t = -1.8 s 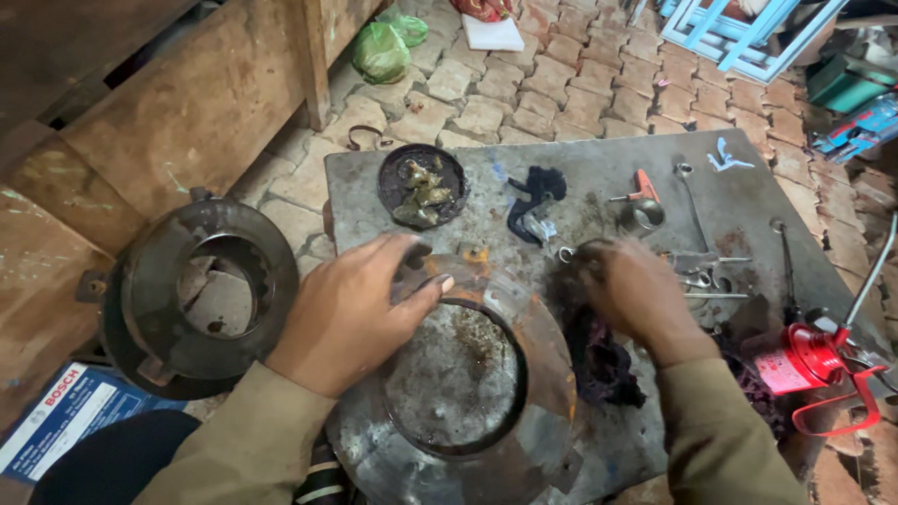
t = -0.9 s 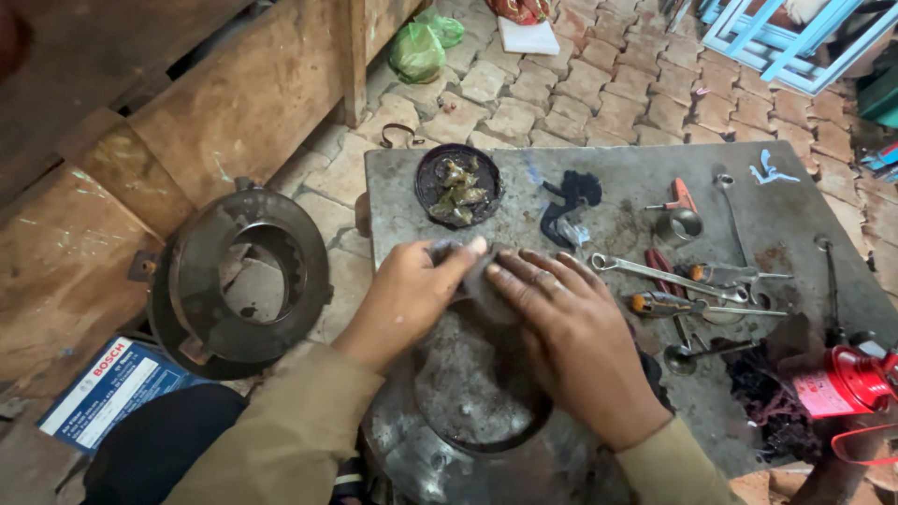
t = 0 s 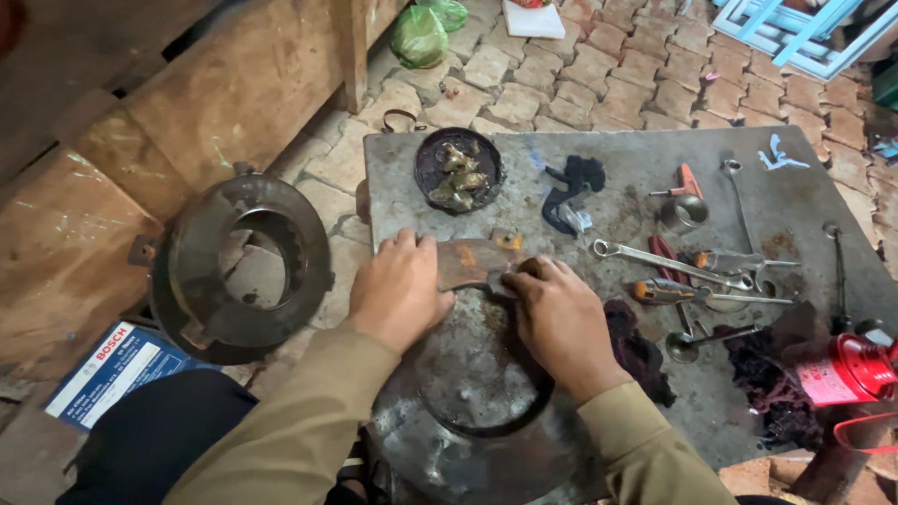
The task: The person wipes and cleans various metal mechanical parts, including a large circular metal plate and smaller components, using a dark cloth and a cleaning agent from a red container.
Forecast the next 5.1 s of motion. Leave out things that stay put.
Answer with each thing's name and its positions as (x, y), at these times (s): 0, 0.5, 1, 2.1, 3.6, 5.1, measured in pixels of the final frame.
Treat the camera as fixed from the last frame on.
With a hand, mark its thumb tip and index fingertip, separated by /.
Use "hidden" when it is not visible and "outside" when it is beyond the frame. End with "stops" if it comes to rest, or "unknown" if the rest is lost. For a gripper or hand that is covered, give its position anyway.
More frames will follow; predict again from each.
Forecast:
small dark piece of sandpaper: (508, 281) (503, 283) (483, 279) (460, 290) (523, 293) (462, 272)
left hand: (447, 296)/(427, 256) (449, 300)/(428, 261) (447, 304)/(425, 261) (429, 293)/(424, 225) (441, 305)/(430, 235) (427, 294)/(435, 212)
right hand: (522, 302)/(508, 280) (513, 303)/(502, 281) (500, 301)/(486, 278) (479, 306)/(462, 279) (532, 324)/(520, 285) (481, 290)/(464, 258)

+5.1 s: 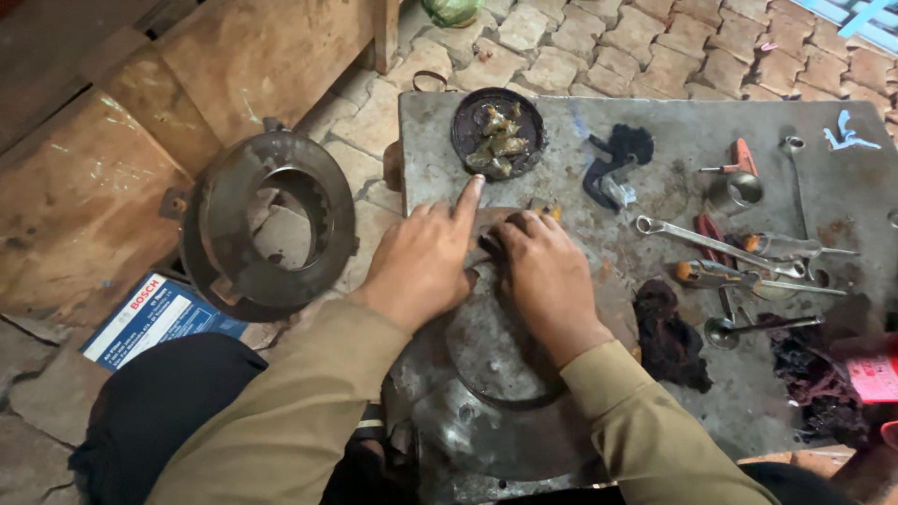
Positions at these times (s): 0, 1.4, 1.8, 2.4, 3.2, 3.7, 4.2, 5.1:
small dark piece of sandpaper: (494, 243) (507, 258) (542, 255) (490, 262) (503, 259) (500, 261) (482, 266) (513, 262)
right hand: (513, 263)/(497, 228) (523, 272)/(509, 245) (555, 286)/(546, 248) (511, 279)/(496, 251) (519, 270)/(507, 245) (512, 268)/(500, 244) (494, 274)/(479, 254) (517, 276)/(513, 250)

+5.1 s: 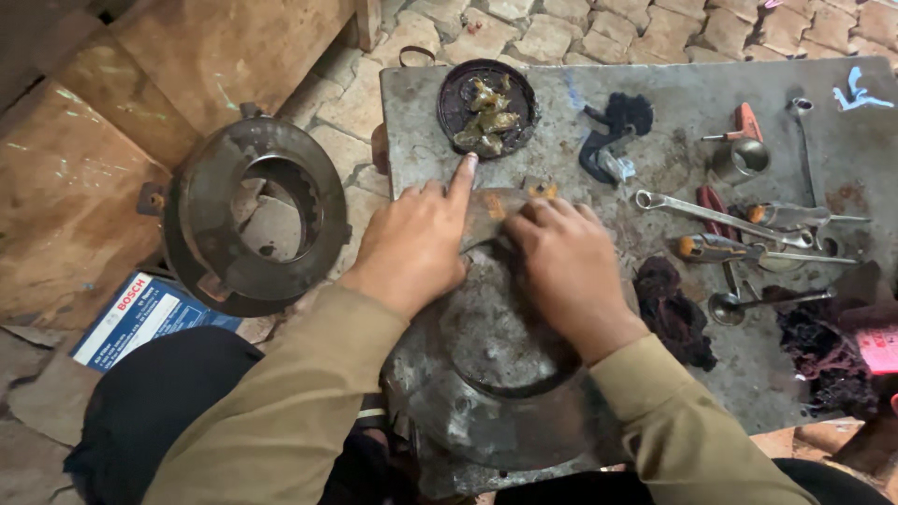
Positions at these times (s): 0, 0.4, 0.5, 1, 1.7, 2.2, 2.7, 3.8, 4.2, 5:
small dark piece of sandpaper: (508, 244) (485, 250) (487, 252) (489, 246) (536, 200) (513, 208) (526, 202) (526, 213) (546, 224) (523, 227)
left hand: (456, 258)/(465, 155) (449, 249)/(470, 156) (453, 253)/(470, 153) (452, 250)/(471, 157) (508, 218)/(493, 192) (497, 230)/(495, 198) (497, 237)/(508, 228) (508, 245)/(512, 241) (530, 249)/(532, 248) (502, 252)/(512, 247)
right hand: (512, 259)/(508, 231) (508, 251)/(494, 228) (507, 253)/(493, 230) (505, 248)/(493, 230) (539, 228)/(534, 202) (660, 198)/(664, 181) (667, 234)/(676, 205) (650, 253)/(661, 220) (632, 247)/(644, 216) (655, 254)/(667, 220)

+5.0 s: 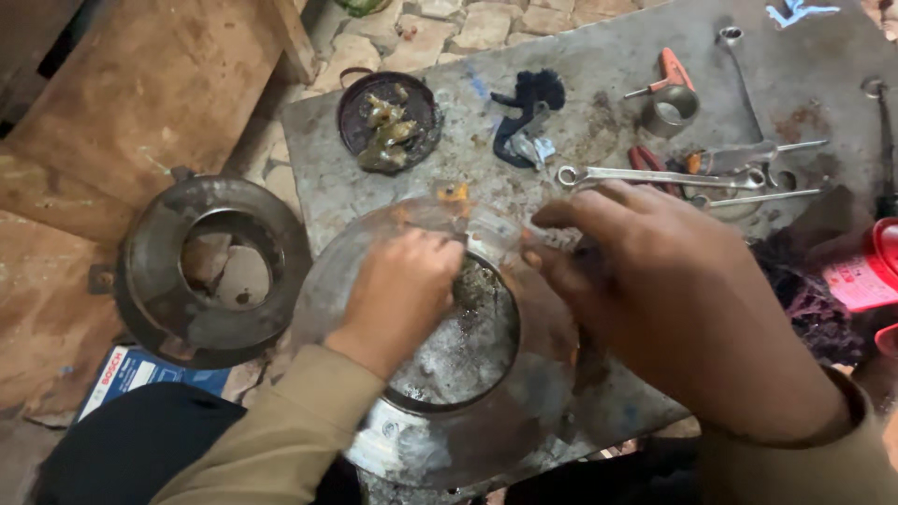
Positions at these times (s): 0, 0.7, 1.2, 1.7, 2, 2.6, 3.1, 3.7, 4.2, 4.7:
small dark piece of sandpaper: (457, 241) hidden hidden hidden (479, 235) hidden hidden hidden hidden hidden
left hand: (441, 270)/(448, 263) (446, 281)/(447, 263) (496, 281)/(494, 279) (421, 265)/(423, 253) (462, 274)/(466, 262) (465, 262)/(472, 252) (452, 247)/(459, 242) (433, 233)/(437, 225) (452, 240)/(458, 239) (465, 236)/(470, 230)
right hand: (538, 259)/(550, 220) (518, 266)/(528, 227) (520, 261)/(530, 221) (533, 257)/(546, 219) (531, 264)/(543, 223) (531, 265)/(540, 217) (534, 261)/(543, 215) (540, 266)/(549, 219) (519, 259)/(535, 217) (519, 261)/(534, 225)

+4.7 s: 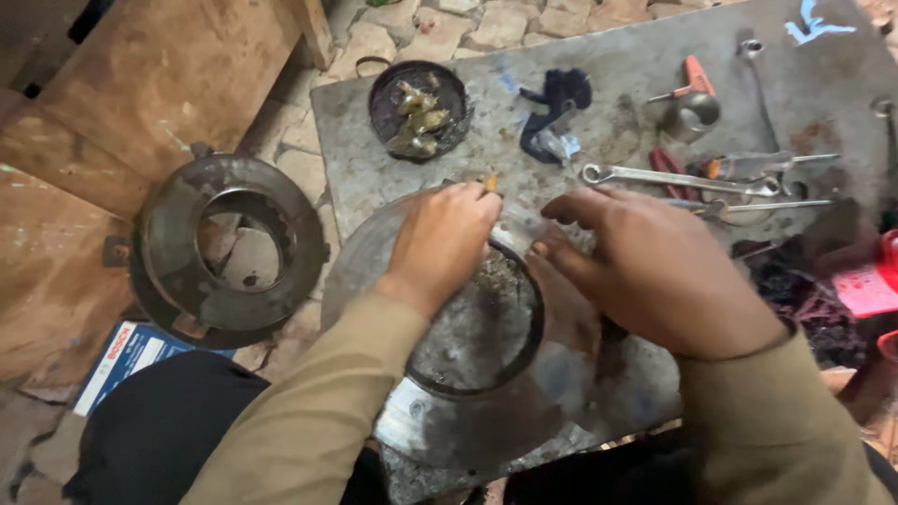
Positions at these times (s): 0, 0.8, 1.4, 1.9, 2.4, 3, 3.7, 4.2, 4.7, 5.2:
small dark piece of sandpaper: hidden (464, 198) (435, 202) (389, 220) (422, 224) (442, 234) (501, 211) (458, 227) (428, 234) (423, 238)
left hand: (479, 227)/(484, 221) (444, 209)/(453, 201) (416, 208)/(424, 205) (375, 235)/(378, 225) (435, 219)/(436, 200) (438, 197)/(451, 191) (418, 216)/(386, 173) (412, 273)/(380, 226) (405, 273)/(381, 230) (401, 269)/(381, 233)
right hand: (543, 249)/(555, 214) (538, 297)/(526, 248) (526, 310)/(523, 246) (532, 299)/(534, 253) (528, 306)/(542, 267) (507, 265)/(521, 214) (497, 227)/(515, 211) (457, 258)/(447, 223) (431, 259)/(409, 233) (430, 261)/(408, 239)

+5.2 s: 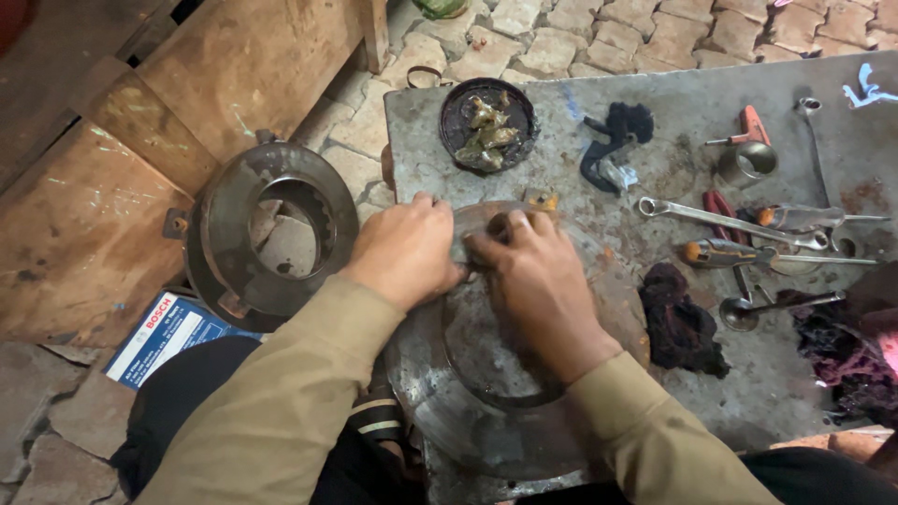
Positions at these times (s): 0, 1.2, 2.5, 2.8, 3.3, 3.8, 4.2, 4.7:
small dark piece of sandpaper: (485, 241) (483, 247) (482, 250) (482, 248) (486, 250) (486, 253) (486, 249) (476, 260)
left hand: (454, 268)/(438, 231) (459, 273)/(438, 230) (452, 267)/(438, 231) (455, 269)/(440, 230) (457, 277)/(428, 228) (448, 282)/(416, 241) stops

